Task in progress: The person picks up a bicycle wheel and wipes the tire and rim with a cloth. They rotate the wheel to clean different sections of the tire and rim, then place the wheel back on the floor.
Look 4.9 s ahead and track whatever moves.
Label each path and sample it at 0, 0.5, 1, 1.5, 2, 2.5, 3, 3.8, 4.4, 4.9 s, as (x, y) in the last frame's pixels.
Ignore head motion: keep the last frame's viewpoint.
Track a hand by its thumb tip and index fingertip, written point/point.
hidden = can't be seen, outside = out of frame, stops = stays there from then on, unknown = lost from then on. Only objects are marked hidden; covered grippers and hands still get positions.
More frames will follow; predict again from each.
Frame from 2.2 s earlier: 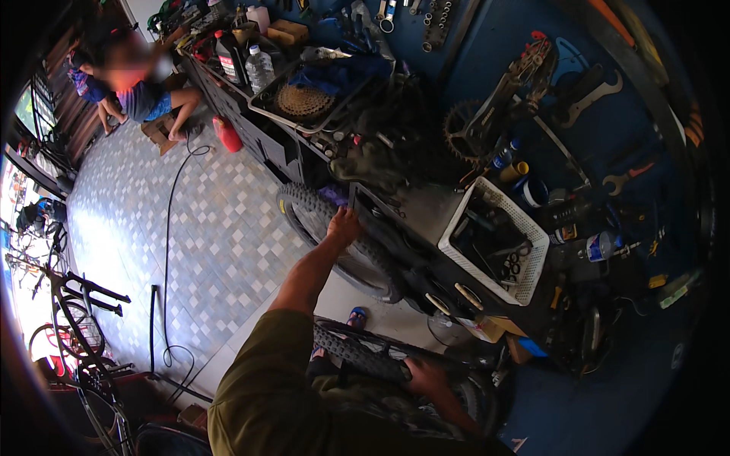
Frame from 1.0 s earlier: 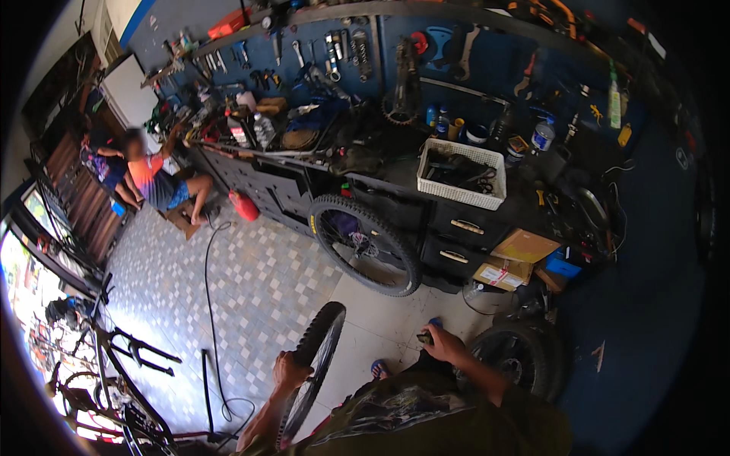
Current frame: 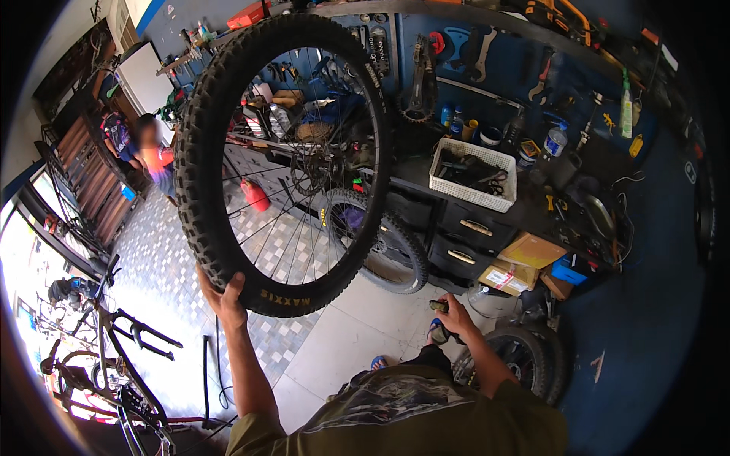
black Maxxis bicycle wheel with disc rotor: (294, 166) (296, 155) (297, 152) (288, 158) (290, 155) (293, 152) (289, 156) (287, 151) (281, 157) (281, 157)
olive green cloth: (440, 315) (415, 217) (369, 180) (372, 180) (394, 158) (379, 161) (365, 176) (363, 152) (352, 176) (360, 188)
left hand: (239, 277)/(212, 248) (232, 252)/(206, 233) (232, 269)/(195, 259) (231, 277)/(190, 268) (228, 260)/(187, 250) (236, 263)/(190, 257) (232, 272)/(185, 263) (215, 251)/(186, 241) (213, 257)/(182, 249) (211, 254)/(189, 246)
right hand: (434, 310)/(441, 298) (413, 213)/(415, 209) (358, 165)/(355, 162) (364, 176)/(353, 165) (386, 143)/(382, 128) (377, 151)/(374, 145) (364, 149)/(356, 152) (367, 170)/(351, 152) (351, 175)/(342, 161) (363, 159)/(353, 161)

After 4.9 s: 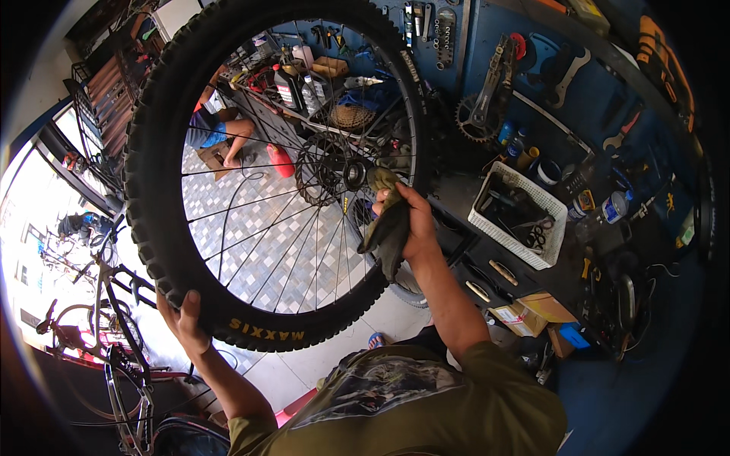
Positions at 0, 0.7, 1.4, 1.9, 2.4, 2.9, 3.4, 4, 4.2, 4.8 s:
olive green cloth: (386, 219) (374, 214) (373, 170) (402, 172) (391, 170) (384, 223) (383, 173) (395, 235) (410, 206) (376, 209)
left hand: (190, 291)/(171, 264) (192, 297)/(170, 267) (189, 292)/(165, 264) (196, 292)/(168, 258) (197, 298)/(169, 264) (198, 295)/(170, 262) (186, 294)/(162, 263) (184, 278)/(162, 249) (186, 275)/(167, 244) (185, 289)/(160, 261)
right hand: (398, 182)/(385, 182) (379, 181)/(375, 185) (381, 179)/(366, 176) (416, 190)/(392, 174) (396, 189)/(377, 172) (390, 195)/(378, 187) (390, 193)/(373, 177) (406, 178)/(397, 186) (410, 192)/(401, 174) (368, 189)/(363, 183)

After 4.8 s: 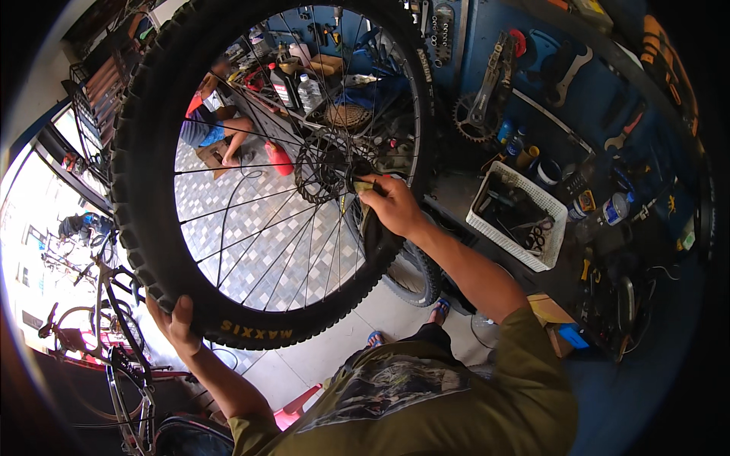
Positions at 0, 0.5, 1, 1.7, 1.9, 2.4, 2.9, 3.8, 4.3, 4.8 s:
olive green cloth: (370, 211) (376, 210) (385, 164) (419, 235) (381, 239) (368, 231) (369, 195) (358, 208) (361, 199) (368, 157)
left hand: (180, 296)/(156, 267) (182, 296)/(157, 268) (185, 317)/(150, 288) (188, 303)/(159, 264) (188, 304)/(162, 265) (183, 308)/(154, 274) (154, 283)/(147, 259) (159, 265)/(153, 240) (160, 274)/(150, 246) (146, 282)/(141, 257)
right hand: (361, 191)/(356, 184) (369, 184)/(360, 185) (387, 179)/(369, 177) (423, 199)/(416, 187) (398, 191)/(385, 190) (376, 182)/(368, 184) (367, 193)/(348, 170) (354, 169)/(347, 171) (362, 187)/(357, 159) (369, 170)/(349, 157)

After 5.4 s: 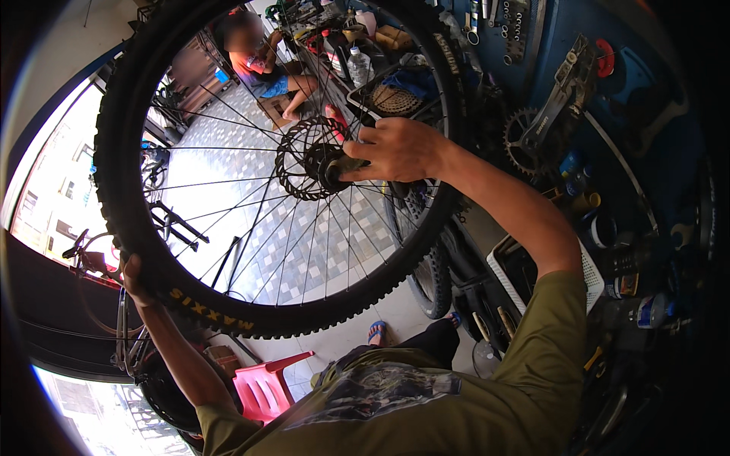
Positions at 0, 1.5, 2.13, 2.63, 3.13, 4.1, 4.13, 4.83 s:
black Maxxis bicycle wheel with disc rotor: (290, 154) (277, 170) (276, 172) (277, 172) (275, 173) (271, 180) (270, 180) (261, 178)
olive green cloth: (346, 170) (367, 207) (372, 225) (359, 245) (358, 245) (396, 239) (396, 241) (374, 218)
left hand: (131, 258)/(141, 231) (174, 270)/(167, 240) (173, 269)/(166, 240) (174, 273)/(168, 244) (170, 273)/(164, 245) (172, 263)/(171, 238) (172, 264)/(170, 239) (176, 284)/(166, 251)
right hand: (366, 163)/(339, 176) (361, 198)/(363, 188) (360, 201)/(362, 187) (347, 185)/(346, 190) (344, 194)/(344, 180) (389, 185)/(395, 178) (384, 189)/(391, 183) (363, 193)/(379, 186)

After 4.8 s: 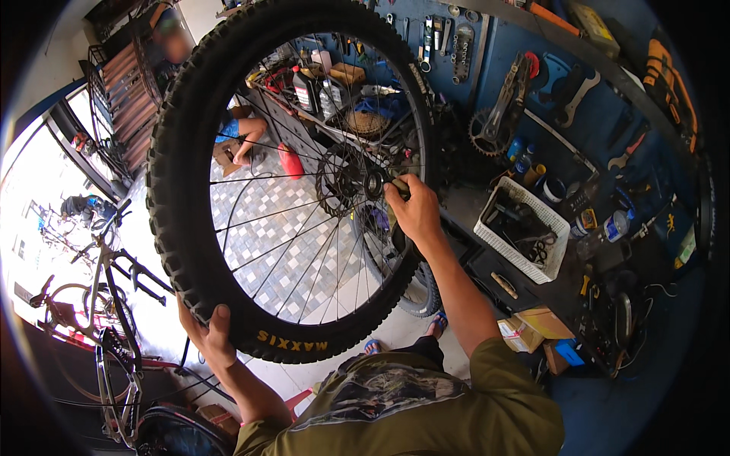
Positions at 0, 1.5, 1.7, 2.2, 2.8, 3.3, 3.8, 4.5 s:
black Maxxis bicycle wheel with disc rotor: (306, 178) (311, 170) (309, 167) (313, 161) (317, 159) (313, 167) stops
olive green cloth: (397, 207) (390, 183) (384, 178) (379, 173) (400, 198) (376, 204) (367, 189) (383, 194)
left hand: (220, 305)/(185, 276) (219, 309)/(178, 276) (212, 305)/(172, 271) (203, 284)/(178, 254) (187, 259)/(174, 233) (189, 248)/(183, 229) (192, 253)/(184, 230) (183, 263)/(174, 241)
right hand: (387, 186)/(395, 181) (385, 179)/(396, 177) (381, 177)/(391, 174) (384, 170)/(387, 167) (391, 180)/(396, 174) (366, 166)/(375, 161) (357, 162)/(366, 157) (370, 176)/(362, 168)

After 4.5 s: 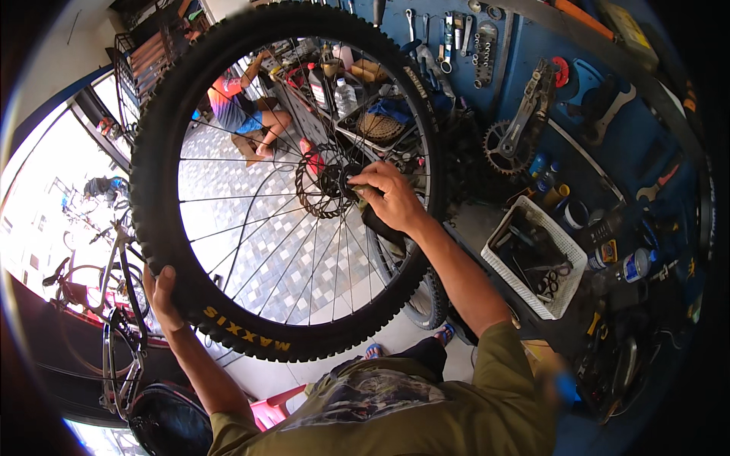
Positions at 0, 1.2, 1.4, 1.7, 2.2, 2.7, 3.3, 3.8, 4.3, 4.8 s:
black Maxxis bicycle wheel with disc rotor: (298, 180) (288, 188) (285, 191) (282, 192) (279, 191) (281, 192) (291, 184) (288, 178) (285, 180) (281, 180)
olive green cloth: (374, 211) (411, 222) (403, 224) (388, 214) (397, 239) (391, 266) (402, 277) (434, 256) (409, 264) (421, 272)
left hand: (166, 267)/(164, 244) (181, 270)/(175, 240) (186, 279)/(175, 245) (194, 289)/(174, 251) (192, 307)/(165, 265) (200, 303)/(177, 261) (195, 293)/(172, 254) (190, 286)/(171, 244) (190, 285)/(173, 237) (189, 282)/(176, 236)
right hand: (363, 191)/(353, 182) (404, 180)/(404, 169) (387, 188)/(393, 177) (375, 189)/(384, 182) (383, 190)/(394, 203) (394, 214)/(388, 224) (415, 269)/(418, 226) (426, 253)/(437, 233) (422, 244)/(432, 237) (438, 230)/(444, 235)

